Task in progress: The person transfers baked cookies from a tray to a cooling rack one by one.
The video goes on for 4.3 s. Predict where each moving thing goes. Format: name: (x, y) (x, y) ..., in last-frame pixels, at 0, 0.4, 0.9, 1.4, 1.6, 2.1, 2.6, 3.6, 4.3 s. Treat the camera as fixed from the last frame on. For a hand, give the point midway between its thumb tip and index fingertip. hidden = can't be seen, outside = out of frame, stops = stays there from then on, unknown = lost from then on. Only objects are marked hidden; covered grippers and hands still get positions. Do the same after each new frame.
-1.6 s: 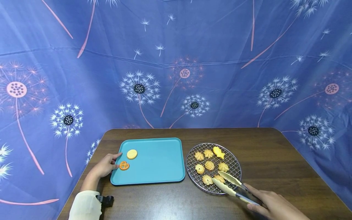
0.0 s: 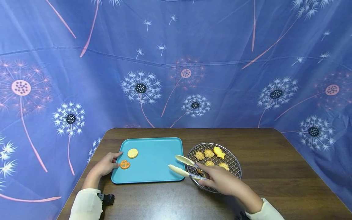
metal tongs with cream tips: (193, 170) (177, 169) (159, 172) (146, 171) (142, 168) (147, 167) (142, 172) (149, 169) (165, 165)
orange pretzel-shaped cookie: (125, 164) (125, 164) (125, 164) (125, 164) (125, 163) (126, 167) (126, 167) (139, 164) (154, 157)
right hand: (200, 174) (184, 172) (166, 175) (153, 173) (149, 172) (154, 170) (148, 175) (154, 173) (172, 169)

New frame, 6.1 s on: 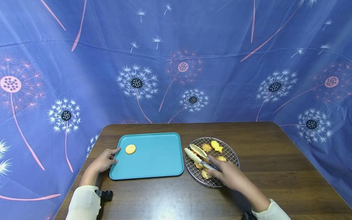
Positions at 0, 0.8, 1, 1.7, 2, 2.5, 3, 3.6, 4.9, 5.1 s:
metal tongs with cream tips: (205, 161) (202, 152) (196, 151) (178, 150) (171, 151) (159, 154) (150, 154) (142, 152) (150, 153) (154, 153)
round pale yellow cookie: (130, 149) (130, 149) (130, 149) (130, 149) (130, 149) (130, 149) (130, 149) (130, 149) (138, 148) (141, 148)
right hand: (213, 163) (210, 155) (204, 154) (185, 153) (177, 153) (166, 156) (156, 157) (148, 155) (155, 156) (159, 156)

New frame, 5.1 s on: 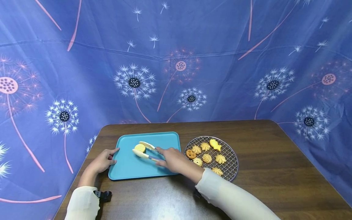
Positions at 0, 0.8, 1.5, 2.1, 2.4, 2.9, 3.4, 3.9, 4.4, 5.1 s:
metal tongs with cream tips: (152, 153) (170, 162) (201, 165) (232, 164) (240, 164) (241, 162) (240, 162) (242, 161) (244, 159) (251, 153)
round pale yellow cookie: (140, 149) (155, 155) (186, 154) (217, 151) (226, 152) stops
right hand: (158, 156) (177, 165) (209, 170) (241, 170) (249, 170) (250, 167) (250, 168) (250, 167) (253, 164) (261, 158)

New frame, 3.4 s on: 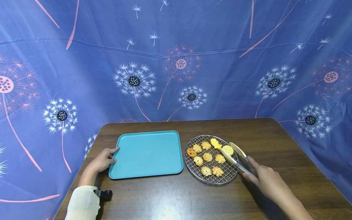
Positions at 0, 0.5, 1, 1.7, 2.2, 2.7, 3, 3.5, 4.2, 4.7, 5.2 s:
metal tongs with cream tips: (241, 161) (243, 160) (245, 158) (252, 152) (252, 151) stops
right hand: (251, 167) (252, 166) (254, 163) (262, 157) (262, 156) (263, 155) stops

